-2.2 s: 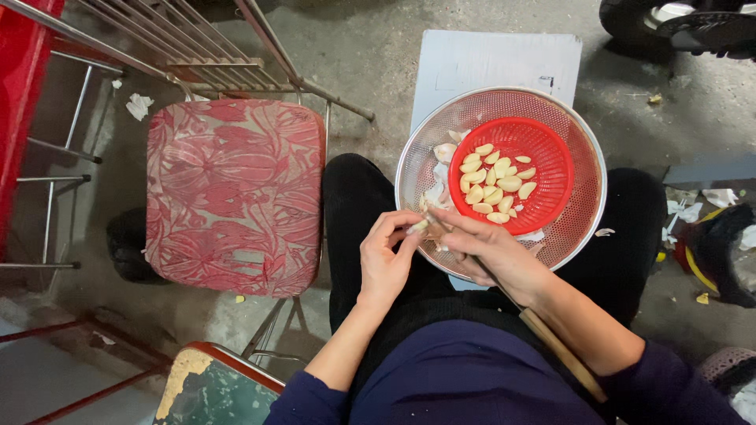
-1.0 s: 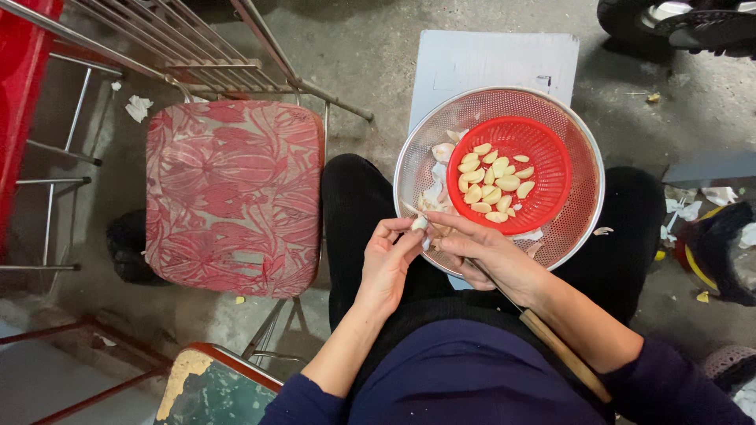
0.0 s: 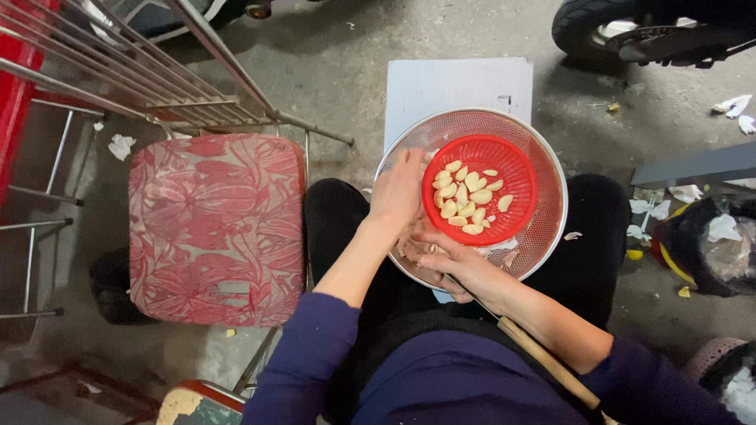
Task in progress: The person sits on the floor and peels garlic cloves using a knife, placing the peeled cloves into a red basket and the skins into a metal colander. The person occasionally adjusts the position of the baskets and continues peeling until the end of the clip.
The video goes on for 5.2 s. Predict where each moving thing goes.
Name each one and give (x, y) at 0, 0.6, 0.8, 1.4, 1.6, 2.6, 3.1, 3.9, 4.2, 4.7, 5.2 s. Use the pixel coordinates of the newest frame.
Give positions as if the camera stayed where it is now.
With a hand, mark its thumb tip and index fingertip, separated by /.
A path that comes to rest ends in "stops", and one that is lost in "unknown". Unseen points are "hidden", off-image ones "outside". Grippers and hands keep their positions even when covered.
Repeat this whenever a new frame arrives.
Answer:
partial garlic bulb with papery skin: (405, 185) (400, 200) (381, 215) (401, 236) (399, 235) (391, 238) (391, 240) (401, 242) stops
left hand: (416, 180)/(425, 162) (382, 203)/(385, 194) (374, 227)/(380, 216) (393, 235)/(404, 227) (395, 238)/(402, 225) (369, 235)/(374, 230) (384, 236)/(392, 219) (396, 226)/(403, 238) (413, 236)/(413, 231) (412, 238)/(412, 236) (416, 240)/(414, 240)
right hand: (421, 259)/(417, 233) (432, 248)/(426, 224) (427, 257)/(425, 215) (417, 257)/(409, 221) (417, 259)/(408, 221) (414, 254)/(409, 226) (414, 261)/(409, 218) (415, 263)/(404, 218) (421, 262)/(411, 217) (416, 272)/(411, 222) (413, 268)/(412, 230)

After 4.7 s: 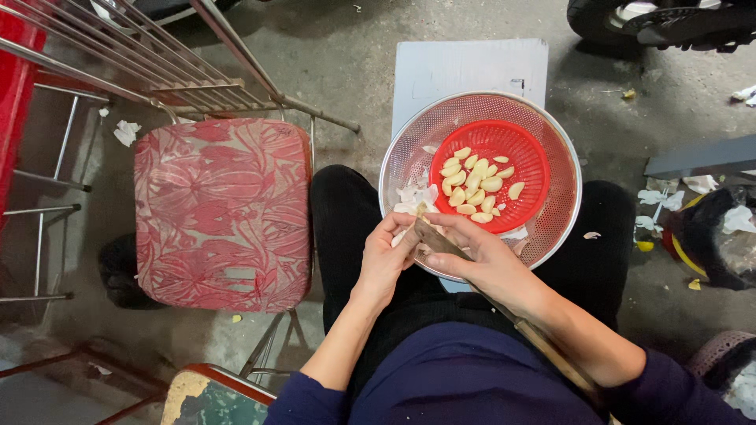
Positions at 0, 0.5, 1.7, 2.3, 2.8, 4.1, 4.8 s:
knife with wooden handle: (510, 315) (509, 310) (520, 312) (524, 298) (509, 309) (504, 303) (516, 300)
partial garlic bulb with papery skin: (412, 227) (412, 228) (416, 227) (410, 233) (409, 230) (410, 242) (408, 231)
left hand: (422, 226)/(421, 224) (426, 228)/(424, 228) (429, 229)/(428, 215) (417, 231)/(418, 204) (410, 219)/(412, 202) (411, 218)/(413, 218) (410, 228)/(408, 213)
right hand: (426, 260)/(422, 210) (423, 257)/(422, 218) (449, 245)/(440, 229) (461, 227)/(451, 207) (423, 264)/(417, 205) (419, 257)/(412, 210) (445, 231)/(434, 203)

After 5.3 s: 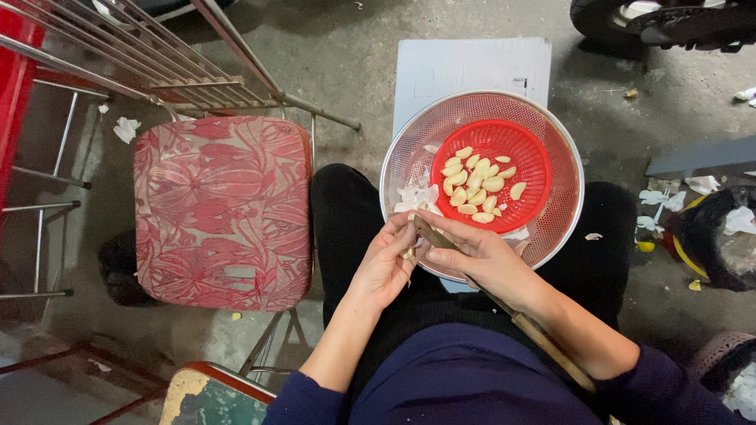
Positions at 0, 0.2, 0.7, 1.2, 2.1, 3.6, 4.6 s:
knife with wooden handle: (506, 307) (507, 307) (511, 310) (523, 283) (499, 305) (521, 305) (506, 308)
left hand: (414, 226)/(415, 215) (412, 226)/(413, 216) (410, 222)/(420, 200) (411, 229)/(417, 203) (407, 222)/(415, 217) stops
right hand: (423, 253)/(415, 210) (430, 254)/(420, 215) (434, 256)/(421, 223) (462, 210)/(450, 177) (422, 268)/(408, 223) (446, 237)/(431, 210) (431, 258)/(415, 219)

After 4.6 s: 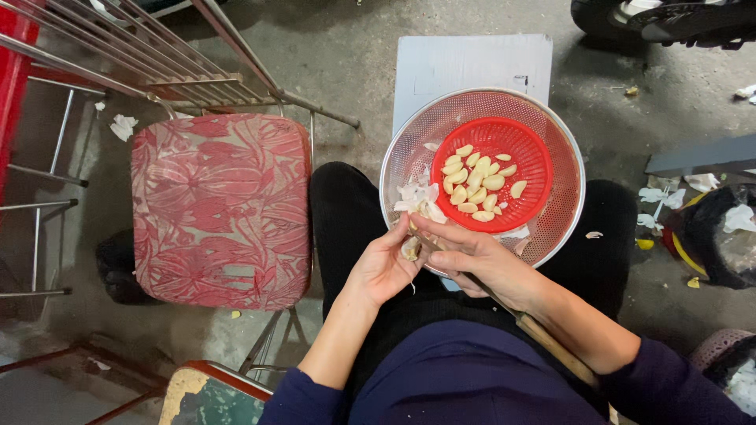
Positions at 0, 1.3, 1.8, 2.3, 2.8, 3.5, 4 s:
knife with wooden handle: (508, 308) (518, 309) (550, 307) (518, 307) (510, 309) (519, 305) (526, 299)
partial garlic bulb with papery skin: (410, 246) (409, 248) (438, 208) (422, 231) (417, 238) (419, 240) (407, 223)
left hand: (407, 218)/(416, 216) (414, 233)/(425, 224) (462, 200)/(464, 175) (434, 209)/(435, 196) (422, 210)/(428, 203) (421, 209)/(432, 199) (425, 224)/(424, 210)
right hand: (432, 258)/(416, 219) (446, 247)/(426, 216) (499, 221)/(475, 187) (446, 247)/(441, 196) (432, 259)/(426, 201) (446, 246)/(433, 212) (459, 226)/(440, 196)

